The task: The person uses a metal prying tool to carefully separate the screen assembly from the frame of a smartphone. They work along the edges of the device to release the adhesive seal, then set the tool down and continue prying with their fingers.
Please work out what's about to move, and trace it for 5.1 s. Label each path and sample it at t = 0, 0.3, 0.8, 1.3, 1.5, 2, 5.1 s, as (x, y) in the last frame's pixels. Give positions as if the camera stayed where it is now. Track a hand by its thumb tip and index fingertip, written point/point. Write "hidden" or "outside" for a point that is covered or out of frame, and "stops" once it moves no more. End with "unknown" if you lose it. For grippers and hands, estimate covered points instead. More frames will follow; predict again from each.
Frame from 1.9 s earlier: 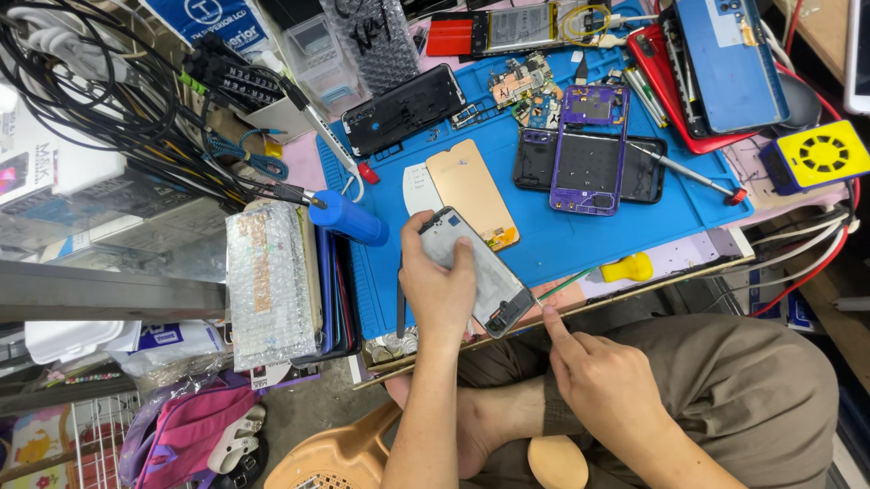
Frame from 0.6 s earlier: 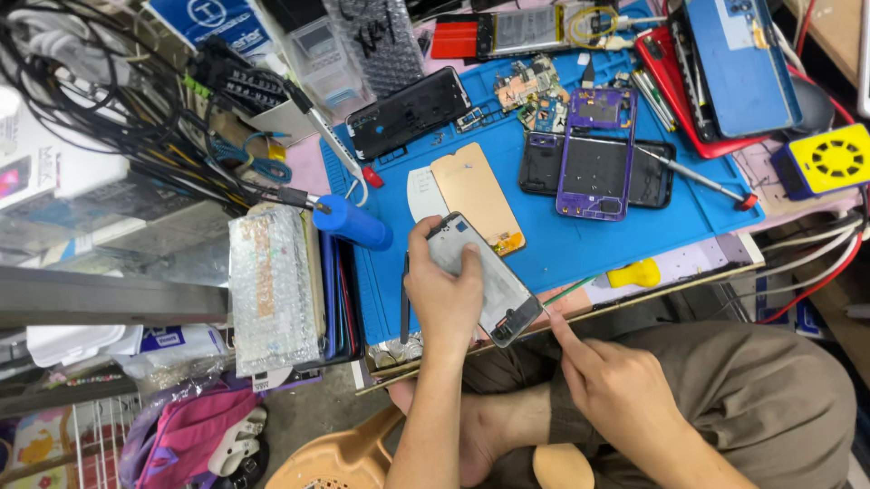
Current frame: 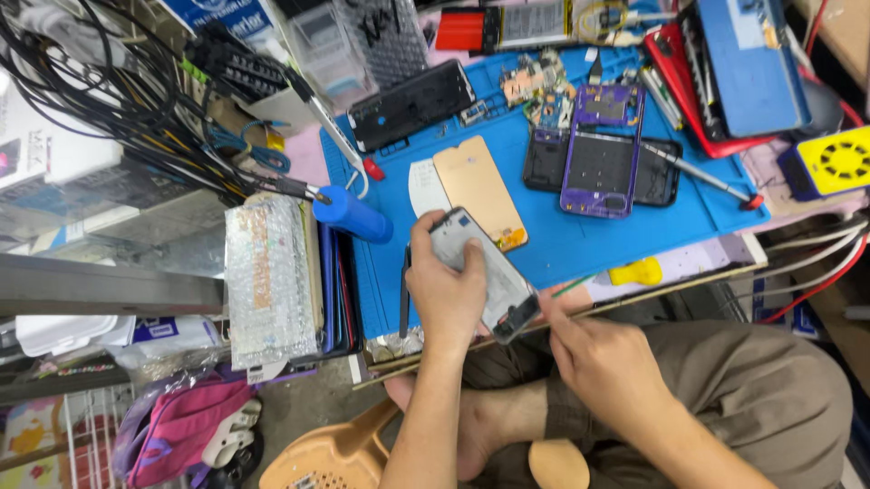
bent metal prying tool: (544, 302) (557, 309) (599, 300) (565, 328) (564, 326) (558, 324) hidden
right hand: (557, 337)/(545, 299) (558, 332)/(546, 295) (590, 312)/(583, 279) (563, 338)/(555, 301) (560, 329)/(550, 296) (555, 321)/(544, 291) (347, 366)/(348, 371)

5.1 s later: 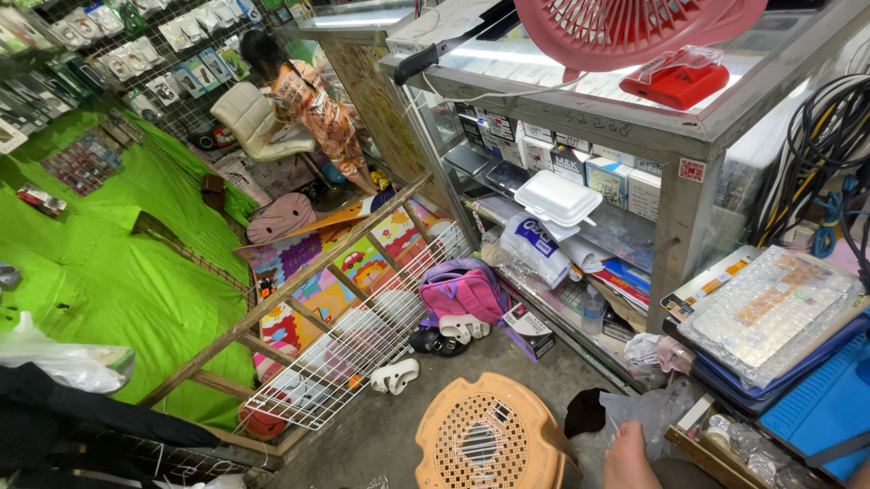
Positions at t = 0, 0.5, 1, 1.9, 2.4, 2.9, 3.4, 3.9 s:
right hand: (627, 409)/(613, 410) (630, 419)/(620, 422) outside outside outside outside outside outside

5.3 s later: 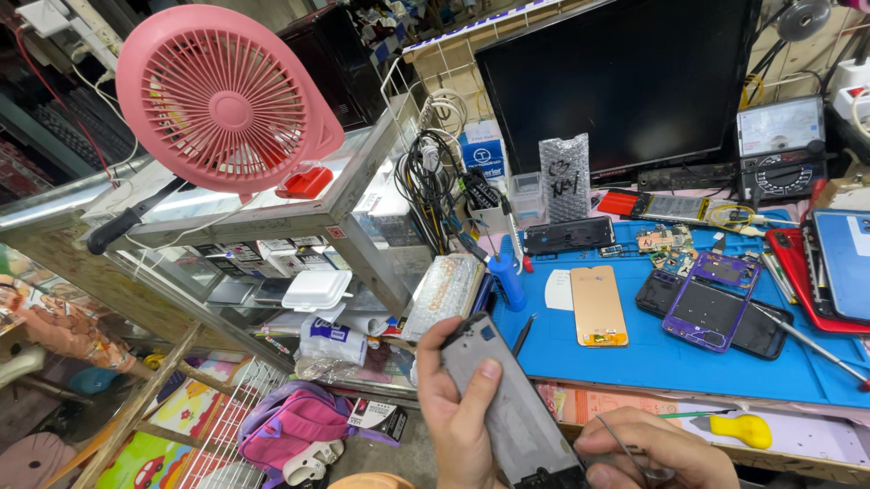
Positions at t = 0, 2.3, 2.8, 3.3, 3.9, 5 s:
gray phone screen frame assembly: (514, 414) hidden hidden hidden (566, 379) (596, 359)
bent metal prying tool: (636, 462) (659, 353) stops
green-handled blade knife: hidden hidden hidden hidden outside (657, 486)

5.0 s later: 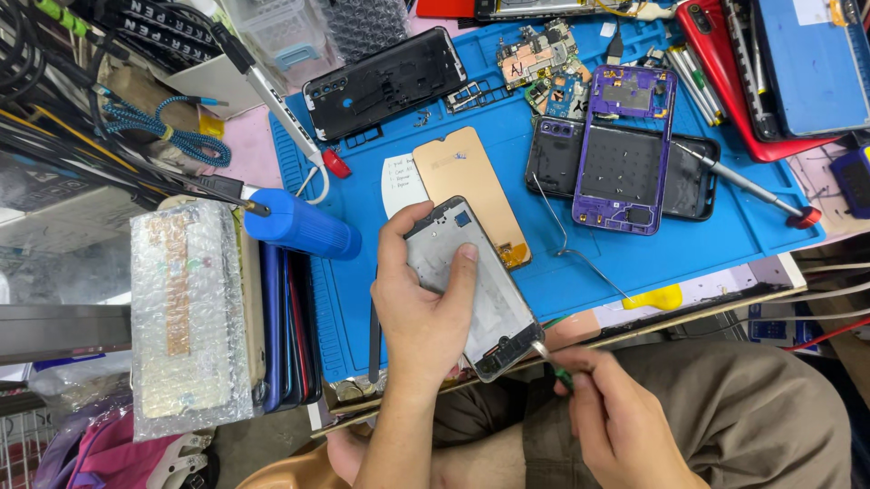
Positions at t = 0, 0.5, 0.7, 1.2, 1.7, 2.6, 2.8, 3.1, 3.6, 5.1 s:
green-handled blade knife: (561, 375) (571, 365) (565, 361) (554, 350) (570, 371) (564, 360) (563, 368) (561, 358) (567, 346) (554, 344)
right hand: (572, 382)/(556, 357) (570, 381)/(561, 340) (567, 365)/(558, 351) (557, 369)/(560, 358) (554, 359)/(561, 358) (549, 357)/(551, 349) (546, 355)/(552, 349) (547, 355)/(550, 347) (551, 359)/(563, 333) (546, 342)/(538, 329)

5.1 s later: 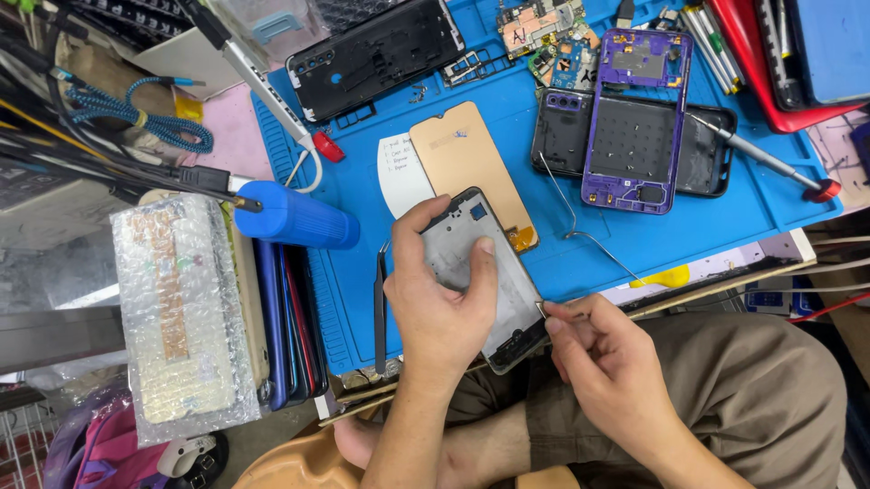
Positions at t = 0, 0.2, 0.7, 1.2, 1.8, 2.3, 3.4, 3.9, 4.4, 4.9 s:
gray phone screen frame assembly: (487, 280) (484, 279) (485, 273) (485, 278) (483, 279) (487, 285) (490, 286) (490, 293) (481, 321) (485, 331)
green-handled blade knife: (560, 326) (560, 325) (570, 343) (566, 345) (567, 351) (571, 353) (573, 357) (573, 366) (553, 358) (558, 372)
left hand: (483, 235)/(439, 194) (479, 235)/(437, 192) (479, 237)/(434, 195) (478, 235)/(435, 194) (473, 235)/(434, 198) (478, 234)/(434, 192) (481, 241)/(440, 200) (486, 242)/(446, 199) (470, 274)/(428, 233) (471, 279)/(433, 237)
right hand: (552, 324)/(543, 311) (554, 327)/(546, 310) (558, 349)/(560, 334) (554, 347)/(558, 330) (554, 347)/(555, 344) (555, 344)/(555, 325) (555, 343)/(556, 321) (554, 344)/(553, 317) (549, 370)/(549, 344) (548, 364)/(547, 345)

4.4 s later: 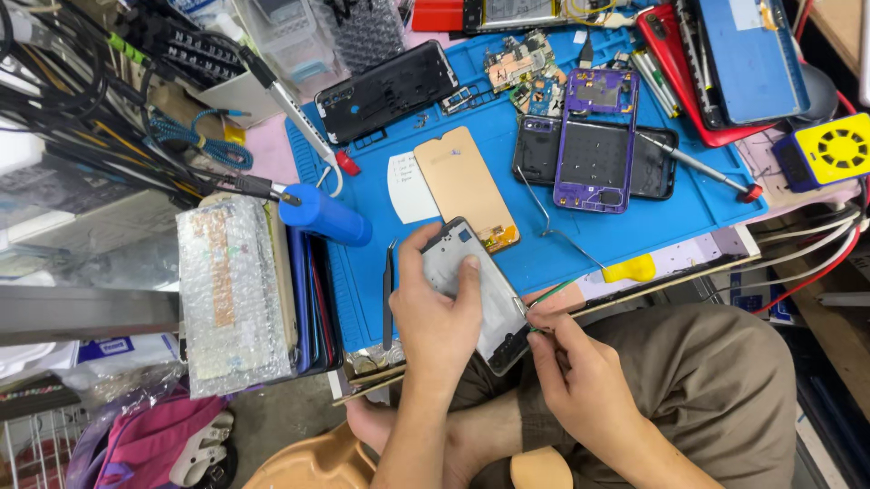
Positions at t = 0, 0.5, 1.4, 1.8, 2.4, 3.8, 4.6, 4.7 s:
green-handled blade knife: (538, 333) (541, 339) (529, 330) (511, 303) (539, 332) (537, 336) (529, 324) (534, 337)
left hand: (468, 257)/(435, 225) (469, 262)/(438, 230) (467, 263)/(438, 233) (470, 264)/(440, 232) (467, 268)/(439, 236) (473, 265)/(444, 233) (473, 266)/(442, 232) (472, 274)/(443, 243)
right hand: (535, 343)/(534, 322) (533, 334)/(532, 317) (515, 319)/(512, 303) (510, 312)/(507, 302) (532, 341)/(526, 304) (528, 345)/(528, 312) (523, 336)/(517, 302) (526, 330)/(519, 295)

